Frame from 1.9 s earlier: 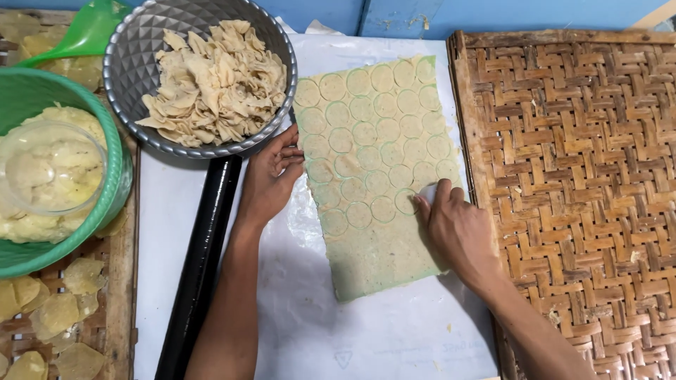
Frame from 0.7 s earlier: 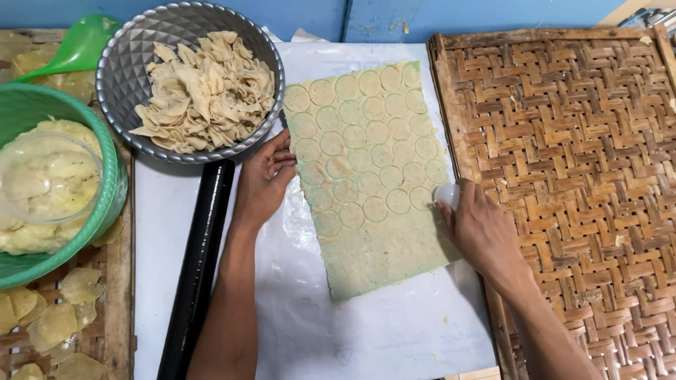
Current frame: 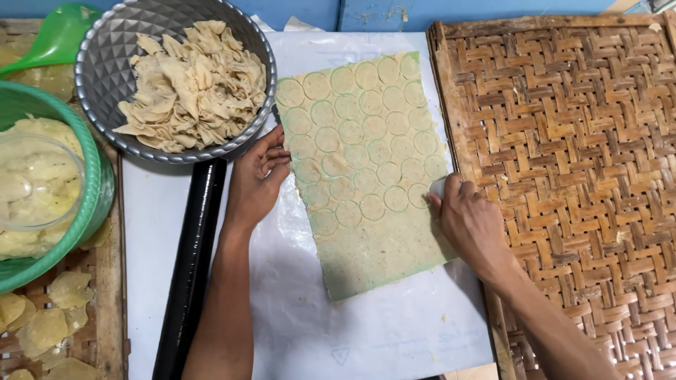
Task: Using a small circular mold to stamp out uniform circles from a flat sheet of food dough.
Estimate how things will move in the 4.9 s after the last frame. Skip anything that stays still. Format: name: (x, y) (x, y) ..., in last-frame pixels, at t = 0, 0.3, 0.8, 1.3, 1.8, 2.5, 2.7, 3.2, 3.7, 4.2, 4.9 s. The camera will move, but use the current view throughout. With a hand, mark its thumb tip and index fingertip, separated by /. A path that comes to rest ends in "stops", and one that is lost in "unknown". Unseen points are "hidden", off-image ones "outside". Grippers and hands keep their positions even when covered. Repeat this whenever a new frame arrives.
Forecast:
small white plastic circular mold: (441, 190) (440, 191) (412, 286) (390, 251) (317, 224) (317, 224) (343, 212) (345, 218) (344, 213) (362, 212) (367, 208)
left hand: (286, 170)/(280, 129) (285, 169)/(279, 130) (282, 163)/(271, 124) (271, 153)/(276, 128) (277, 155)/(270, 128) stops
right hand: (430, 195)/(453, 189) (427, 197)/(450, 191) (408, 290)/(412, 278) (380, 261)/(395, 238) (310, 237)/(328, 212) (307, 235)/(325, 209) (333, 223)/(350, 195) (336, 228)/(353, 203) (335, 224)/(353, 200) (351, 223)/(369, 199) (360, 217)/(376, 197)

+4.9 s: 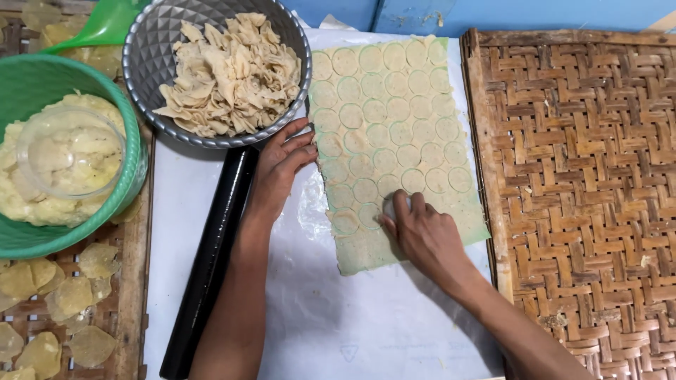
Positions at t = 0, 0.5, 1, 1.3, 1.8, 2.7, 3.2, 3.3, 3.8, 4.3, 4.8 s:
small white plastic circular mold: (392, 208) (395, 208) (421, 205) (420, 204) (419, 201) (444, 198) (450, 202) (466, 220) (488, 252) (495, 235) (497, 234)
left hand: (313, 148)/(307, 120) (312, 148)/(305, 121) (313, 149)/(306, 122) (314, 149)/(307, 120) (313, 148)/(307, 120) (313, 147)/(306, 117) (312, 148)/(305, 120) (312, 147)/(304, 119) (306, 146)/(307, 117) (304, 145)/(305, 117) (293, 141)/(300, 114)
right hand: (384, 216)/(401, 198) (386, 215)/(400, 197) (415, 213)/(429, 196) (409, 210)/(427, 198) (407, 209)/(428, 196) (433, 202)/(452, 201) (440, 206)/(455, 200) (449, 222)/(466, 218) (477, 250)/(493, 240) (486, 233)/(512, 230) (527, 244)/(506, 242)

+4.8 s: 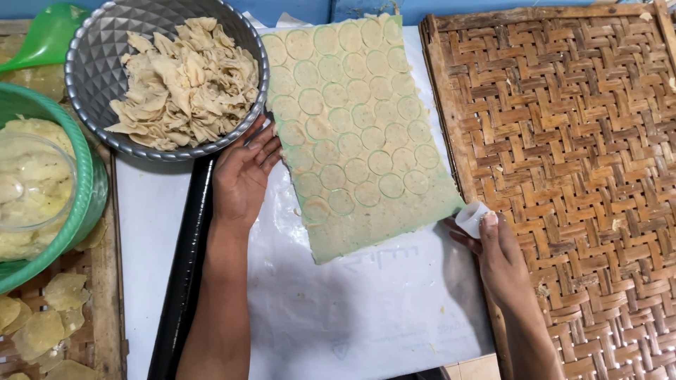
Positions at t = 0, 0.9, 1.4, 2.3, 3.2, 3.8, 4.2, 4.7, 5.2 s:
small white plastic circular mold: (473, 218) (443, 205) (422, 195) (435, 262) (333, 235) (331, 237) (364, 230) stops
left hand: (255, 148)/(261, 118) (260, 145)/(260, 120) (264, 145)/(263, 121) (263, 147)/(263, 122) (270, 150)/(263, 124) (273, 155)/(262, 129) stops
right hand: (502, 226)/(482, 225) (435, 215)/(451, 190) (413, 202)/(434, 190) (435, 255)/(417, 250) (322, 246)/(348, 233) (324, 251)/(343, 226) (355, 245)/(371, 216) (352, 236)/(373, 219) (355, 242)/(369, 219)

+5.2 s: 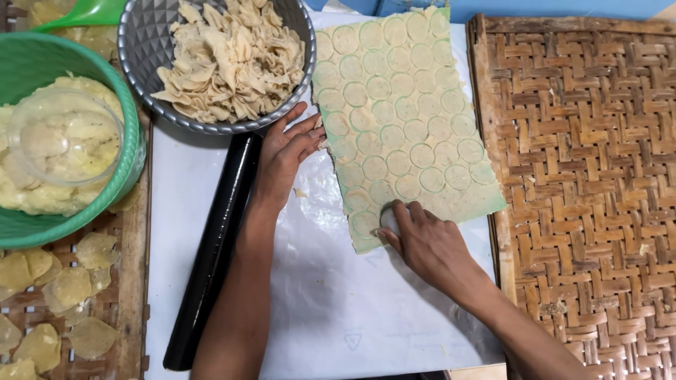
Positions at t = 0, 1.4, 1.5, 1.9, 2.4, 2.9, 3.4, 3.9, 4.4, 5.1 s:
small white plastic circular mold: (390, 218) (416, 211) (432, 207) (505, 220) (438, 226) (413, 220) (411, 215) (408, 215) (449, 228) (436, 219)
green board with flat dough sheet: (402, 130) (402, 130) (402, 130) (404, 133) (395, 136) (389, 135) stops
right hand: (383, 228)/(398, 208) (407, 218)/(427, 201) (421, 215)/(436, 197) (503, 212)/(507, 214) (424, 239)/(446, 214) (403, 227)/(424, 210) (400, 221)/(421, 211) (399, 223)/(417, 210) (441, 237)/(459, 219) (425, 227)/(442, 216)

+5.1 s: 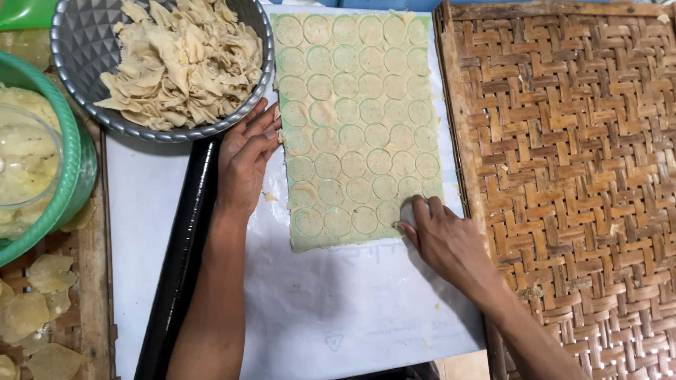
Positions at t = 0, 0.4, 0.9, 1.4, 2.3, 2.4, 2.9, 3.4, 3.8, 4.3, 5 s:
small white plastic circular mold: (411, 211) (409, 207) (446, 211) (435, 206) (432, 216) (430, 216) (429, 215) (424, 218) stops
left hand: (272, 136)/(265, 104) (271, 134)/(264, 102) (270, 134)/(263, 103) (268, 135)/(261, 101) (263, 147)/(269, 117) (262, 151)/(275, 132) (261, 164)/(263, 166) (287, 218)/(269, 217) (269, 225)/(272, 233) (279, 253)/(278, 270) (150, 109)/(158, 75)
right hand: (400, 220)/(417, 207) (398, 220)/(414, 203) (436, 220)/(454, 203) (425, 210)/(447, 205) (422, 219)/(440, 212) (420, 219)/(441, 218) (417, 217)/(437, 211) (411, 219)/(433, 210) stops

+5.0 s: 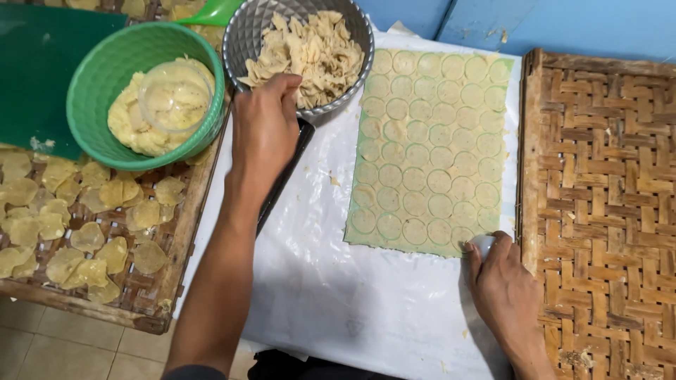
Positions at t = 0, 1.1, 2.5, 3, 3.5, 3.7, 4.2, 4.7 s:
small white plastic circular mold: (483, 247) (493, 274) (519, 271) stops
green board with flat dough sheet: (430, 150) (430, 150) (440, 150) (450, 151) (457, 129) stops
left hand: (287, 96)/(298, 76) (277, 38)/(302, 2) (369, 118)/(365, 144) (384, 107)/(395, 107) (396, 94)/(409, 92) stops
right hand: (467, 246)/(494, 247) (480, 283)/(496, 256) (514, 207)/(522, 207) (542, 220)/(540, 208) (556, 181)/(566, 169) (535, 148)/(543, 135) (539, 133)/(546, 129) (537, 136)/(554, 129)

